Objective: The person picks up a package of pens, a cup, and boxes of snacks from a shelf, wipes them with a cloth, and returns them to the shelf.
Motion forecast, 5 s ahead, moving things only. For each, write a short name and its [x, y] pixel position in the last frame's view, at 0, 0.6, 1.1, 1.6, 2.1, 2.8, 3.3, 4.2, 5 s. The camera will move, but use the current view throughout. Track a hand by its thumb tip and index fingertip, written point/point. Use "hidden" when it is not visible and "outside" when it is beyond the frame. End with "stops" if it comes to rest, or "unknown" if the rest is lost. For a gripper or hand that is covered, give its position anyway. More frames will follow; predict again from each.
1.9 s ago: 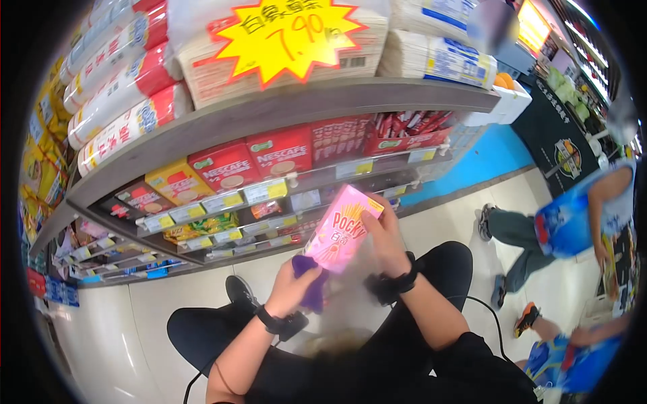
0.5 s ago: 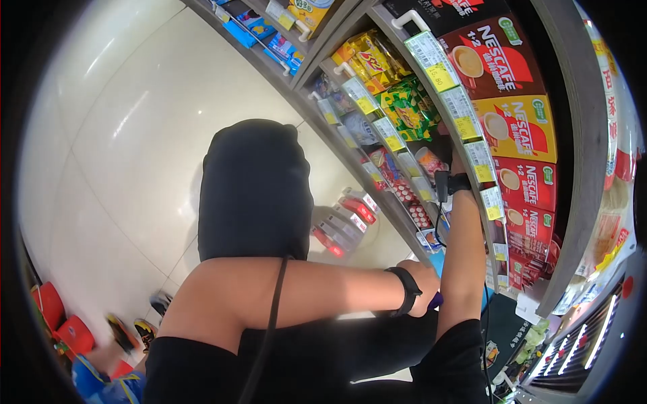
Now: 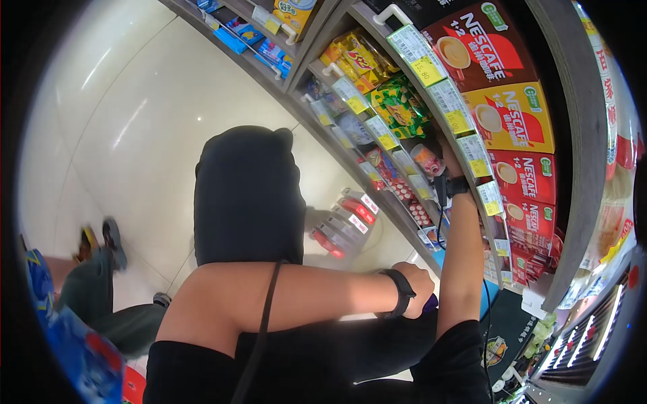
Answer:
purple cloth: [431, 302] [426, 303] [423, 307] [464, 287] [492, 311] [459, 306] [424, 317] [477, 297] [448, 292]
white Pocky box: [362, 200] [362, 200] [362, 200] [366, 199] [369, 197] [400, 231] [437, 274] [460, 267] [478, 284]
left hand: [413, 304]/[410, 298] [410, 305]/[406, 299] [411, 311]/[409, 297] [437, 235]/[456, 219] [365, 199]/[372, 191] [439, 298]/[451, 290] [458, 249]/[464, 251] [482, 266]/[471, 260] [495, 304]/[491, 254]
right hand: [439, 136]/[454, 123] [417, 153]/[434, 138] [432, 228]/[433, 216] [473, 295]/[457, 270] [499, 320]/[493, 291] [443, 314]/[472, 303] [400, 337]/[418, 331] [486, 299]/[487, 275] [464, 283]/[451, 264]

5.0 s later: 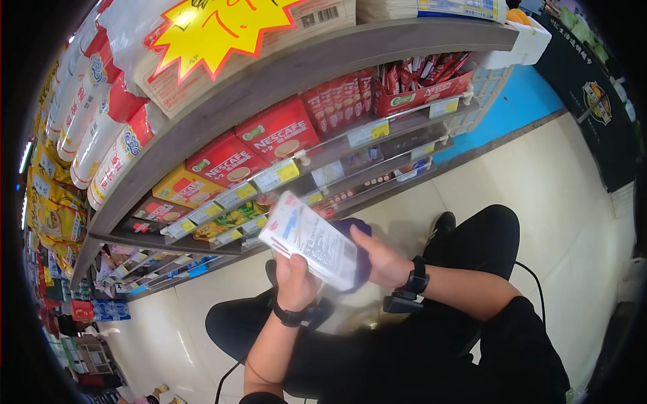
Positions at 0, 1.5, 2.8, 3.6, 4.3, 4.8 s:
purple cloth: [356, 247] [318, 257] [303, 289] [305, 287] [309, 286] [342, 259]
white Pocky box: [311, 241] [348, 240] [280, 182] [281, 166] hidden hidden
left hand: [295, 258]/[295, 210] [333, 266]/[315, 258] [315, 284]/[318, 286] [321, 282]/[323, 282] [326, 283]/[327, 279] [327, 267]/[312, 241]
right hand: [351, 228]/[325, 235] [360, 220]/[359, 207] [294, 176]/[294, 159] [282, 155]/[282, 135] [286, 163]/[286, 147] [359, 245]/[336, 241]

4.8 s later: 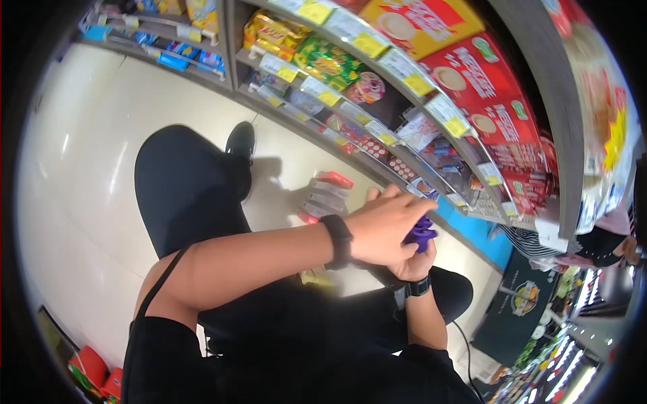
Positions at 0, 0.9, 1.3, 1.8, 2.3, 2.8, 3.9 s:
purple cloth: [420, 232] [487, 249] [473, 236] [472, 243] [406, 272] [421, 253] [454, 244]
red Pocky box: [335, 181] [349, 169] [441, 227] [416, 235] [419, 210] [419, 196] [421, 218]
left hand: [415, 231]/[429, 199] [350, 178]/[348, 164] [442, 228]/[445, 206] [424, 250]/[443, 229] [435, 179]/[439, 204] [426, 169]/[438, 199] [440, 183]/[448, 173]
right hand: [432, 233]/[413, 208] [498, 257]/[490, 232] [469, 240]/[475, 225] [461, 250]/[474, 233] [396, 295]/[409, 284] [404, 276]/[426, 262] [439, 258]/[460, 237]

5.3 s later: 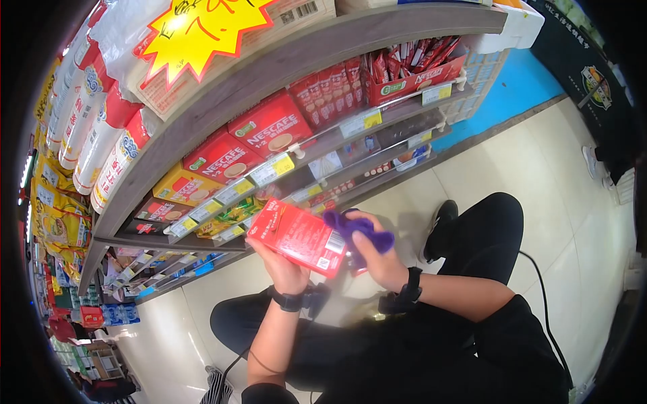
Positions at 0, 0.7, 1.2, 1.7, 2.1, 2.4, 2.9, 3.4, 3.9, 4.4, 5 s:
purple cloth: [361, 236] [357, 219] [303, 207] [291, 228] [336, 283] [374, 298] [363, 294] [358, 289] [346, 279] [353, 215] [408, 185]
red Pocky box: [299, 237] [310, 253] [323, 238] [347, 258] [305, 226] [275, 203] [288, 176] hidden hidden hidden hidden
white Pocky box: hidden hidden hidden hidden [357, 236] [357, 236] [357, 236] [357, 236] [357, 236] [351, 230] [343, 221]
left hand: [245, 237]/[281, 206] [272, 241]/[299, 215] [348, 254]/[308, 214] [298, 239]/[283, 232] [331, 284]/[327, 258] [368, 306]/[370, 283] [358, 307]/[364, 284] [355, 303]/[361, 281] [345, 290]/[343, 268] [311, 232]/[308, 215] [341, 226]/[334, 221]
right hand: [354, 237]/[349, 221] [362, 225]/[352, 215] [351, 242]/[342, 222] [357, 243]/[352, 236] [326, 232]/[307, 216] [296, 208]/[285, 197] [280, 174]/[283, 164] [280, 164]/[264, 162] [277, 202]/[280, 192] [362, 202]/[344, 198] [422, 177]/[398, 163]

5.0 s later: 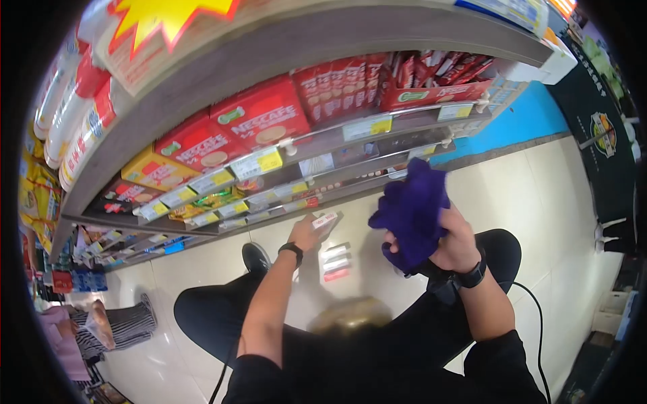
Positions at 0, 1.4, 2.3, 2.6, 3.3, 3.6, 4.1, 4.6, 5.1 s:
purple cloth: [412, 214] [338, 261] [344, 269] [364, 232] [298, 269] [324, 252] [300, 260] [301, 260] [336, 229]
white Pocky box: [325, 221] hidden [324, 231] [315, 228] [354, 277] [355, 268] [350, 264] [351, 269] [305, 227]
left hand: [322, 228]/[316, 222] [341, 272]/[347, 265] [296, 232]/[292, 202] [298, 260]/[305, 219] [323, 257]/[348, 246] [316, 251]/[353, 248] [316, 249]/[343, 239] [312, 247]/[346, 240] [294, 263]/[287, 225]
right hand: [430, 209]/[405, 186] [335, 258]/[326, 233] [318, 275]/[316, 243] [354, 219]/[349, 205] [337, 275]/[292, 259] [344, 259]/[336, 241] [328, 288]/[300, 260] [323, 284]/[298, 259] [342, 234]/[321, 222]

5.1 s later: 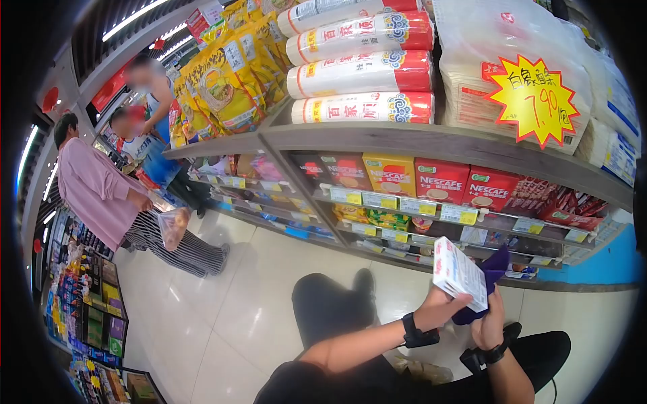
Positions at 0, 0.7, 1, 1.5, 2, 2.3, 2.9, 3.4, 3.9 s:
purple cloth: [488, 283] [469, 324] [501, 283] [461, 269] [483, 308] [454, 277] [404, 279] [416, 311] [463, 329]
white Pocky box: [460, 275] [470, 284] [469, 287] [462, 311] [449, 265] [470, 299] [463, 267] [442, 220] hidden
left hand: [467, 289]/[467, 264] [468, 300]/[471, 280] [466, 281]/[478, 273] [459, 288]/[474, 291] [427, 256]/[462, 255] [454, 283]/[476, 288] [426, 293]/[423, 291] [433, 326]/[434, 323] [451, 350]/[452, 349]
right hand: [491, 287]/[479, 274] [481, 292]/[473, 291] [487, 308]/[492, 285] [468, 305]/[465, 277] [499, 287]/[491, 282] [485, 296]/[473, 288] [482, 281]/[482, 267] [446, 225]/[447, 217] [450, 225]/[446, 210]

